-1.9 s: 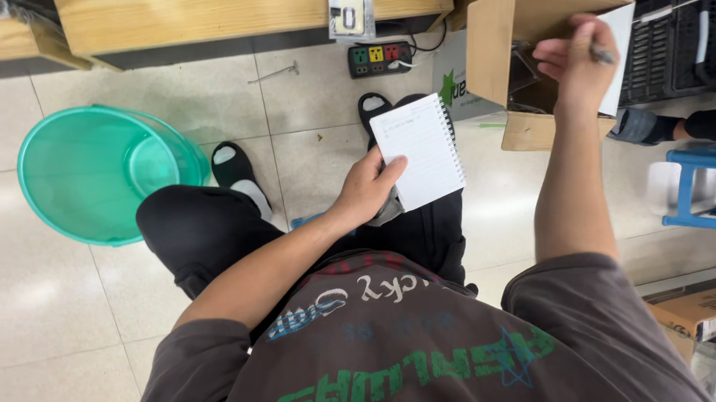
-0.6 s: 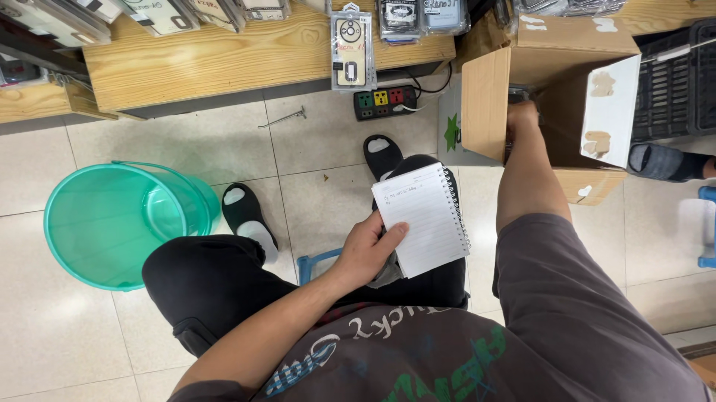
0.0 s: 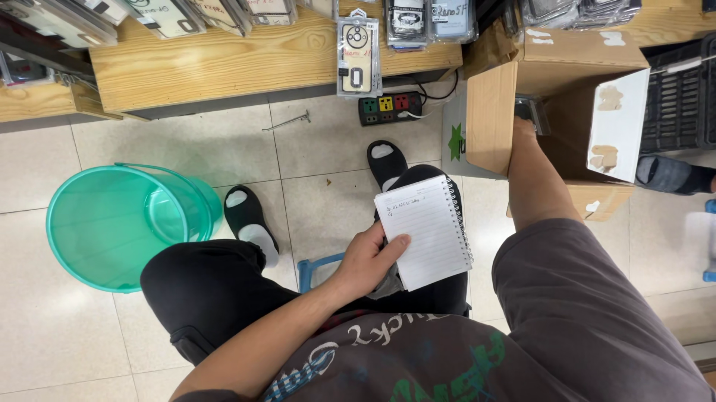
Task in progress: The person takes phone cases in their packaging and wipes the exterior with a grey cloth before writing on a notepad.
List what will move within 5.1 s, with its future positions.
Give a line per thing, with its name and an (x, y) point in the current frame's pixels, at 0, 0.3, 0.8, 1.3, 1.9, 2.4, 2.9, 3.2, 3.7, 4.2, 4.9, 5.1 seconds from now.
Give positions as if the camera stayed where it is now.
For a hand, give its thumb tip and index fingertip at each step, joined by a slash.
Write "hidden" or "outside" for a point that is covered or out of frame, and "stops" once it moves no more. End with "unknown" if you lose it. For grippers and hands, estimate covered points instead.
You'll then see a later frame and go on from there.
black and clear pen: hidden hidden hidden (522, 117) (522, 113) (482, 238) (458, 233) (456, 233) (459, 234) (456, 233) (465, 233) (459, 231)
left hand: (406, 234)/(408, 228) (407, 234)/(409, 232) (408, 234)/(410, 232) (411, 238)/(412, 233) (409, 227)/(406, 236) (413, 239)/(407, 243) (414, 248)/(406, 245) stops
right hand: (486, 117)/(491, 111) (487, 128)/(491, 124) (488, 132)/(490, 133) (506, 113)/(518, 127) (531, 81)/(522, 92) (425, 204)/(428, 208) (409, 202)/(424, 217) stops

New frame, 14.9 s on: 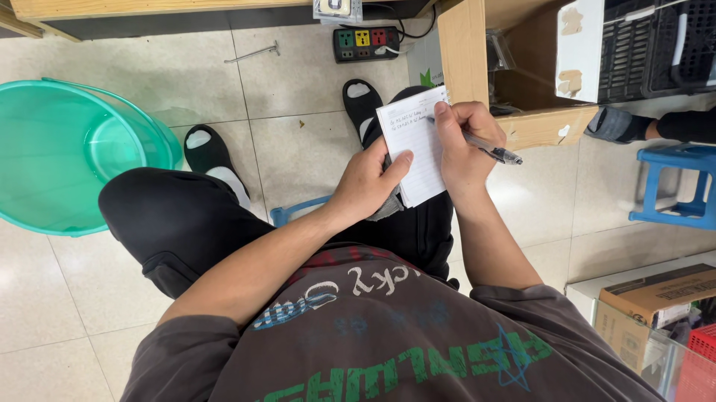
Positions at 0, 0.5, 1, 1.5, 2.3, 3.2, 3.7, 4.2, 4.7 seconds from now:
white spiral notepad: (421, 146) (421, 150) (420, 149) (423, 151) (423, 148) (412, 135) (433, 138) (403, 130) (293, 92)
black and clear pen: (474, 141) (476, 142) (480, 142) (479, 142) (481, 139) (535, 205) outside (542, 223) (558, 124)
grey cloth: (388, 207) (389, 209) (388, 208) (390, 211) (388, 209) (371, 194) (384, 190) (365, 186) (276, 156)
left hand: (416, 156)/(405, 160) (415, 155)/(404, 160) (417, 157)/(406, 160) (416, 152)/(405, 158) (416, 155)/(406, 161) (385, 138)/(389, 133) (407, 136)/(410, 114) (380, 145)/(383, 125) (270, 89)/(269, 83)
right hand: (436, 105)/(443, 127) (433, 105)/(442, 126) (443, 106)/(448, 127) (439, 103)/(444, 123) (445, 101)/(449, 122) (512, 163)/(514, 157) (564, 341)/(541, 401) (599, 308)/(571, 256) (445, 82)/(459, 42)

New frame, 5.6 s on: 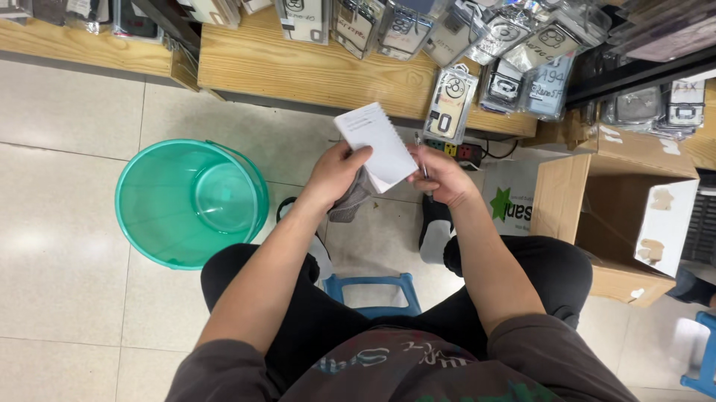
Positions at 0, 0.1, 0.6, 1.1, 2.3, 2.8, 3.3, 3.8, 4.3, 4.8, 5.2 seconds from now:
white spiral notepad: (376, 147) (363, 142) (361, 95) stops
black and clear pen: (424, 168) (413, 163) (390, 136) (383, 112) (376, 96) stops
grey cloth: (351, 201) (346, 198) (372, 224) (381, 223) (428, 157) (453, 171) (436, 142) (418, 152) (413, 144) (467, 159) (492, 150)
left hand: (378, 150)/(363, 153) (377, 146)/(344, 145) (403, 174)/(389, 166) (406, 171)/(402, 175) (423, 165)/(413, 156) (432, 142)/(422, 124) (411, 127)/(402, 141) (403, 136)/(416, 120) (380, 128)/(385, 119) (432, 183)/(427, 174) (411, 146)/(390, 153)
right hand: (402, 157)/(403, 156) (390, 150)/(389, 146) (385, 113)/(390, 113) (384, 94)/(381, 105) (436, 164)/(443, 152) (468, 139)/(467, 119) (458, 145)/(458, 123) (430, 168)/(435, 143) (435, 182)/(454, 173) (509, 137)/(519, 130) (537, 122)/(554, 127)

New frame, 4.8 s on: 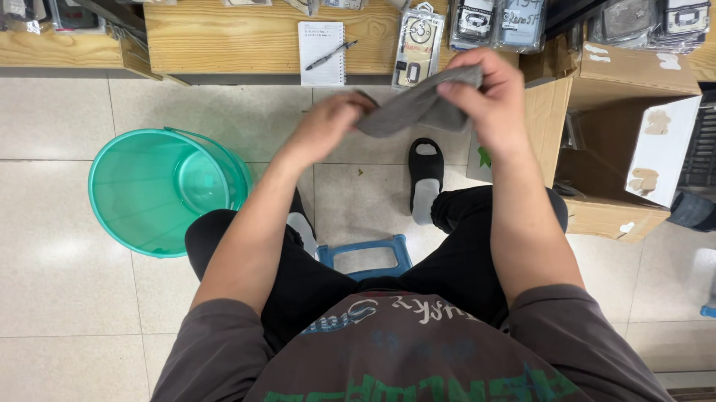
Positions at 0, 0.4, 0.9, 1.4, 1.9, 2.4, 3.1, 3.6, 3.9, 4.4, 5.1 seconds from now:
grey cloth: (420, 106) (447, 92) (379, 99) (376, 110) (371, 102) (379, 107) (364, 111) (383, 124) (383, 145) (416, 185) (507, 76)
packaged cream phone case: (417, 48) (417, 48) (417, 48) (417, 48) (417, 48) (417, 48) (417, 48) (417, 48) (417, 48) (417, 48) (405, 113)
left hand: (387, 138)/(386, 130) (359, 101)/(338, 112) (366, 97)/(367, 101) (361, 93)/(367, 102) (343, 86)/(343, 81) (385, 109)/(368, 63) (345, 78)/(328, 94) (377, 121)/(359, 117) (355, 71)/(355, 92) (406, 78)/(377, 73) (402, 143)/(384, 97)
right hand: (460, 73)/(467, 63) (494, 52)/(513, 54) (385, 96)/(388, 84) (404, 91)/(409, 46) (409, 105)/(417, 87) (401, 115)/(397, 84) (393, 129)/(391, 112) (370, 170)/(367, 127) (376, 171)/(375, 156) (435, 199)/(425, 185) (488, 86)/(494, 71)

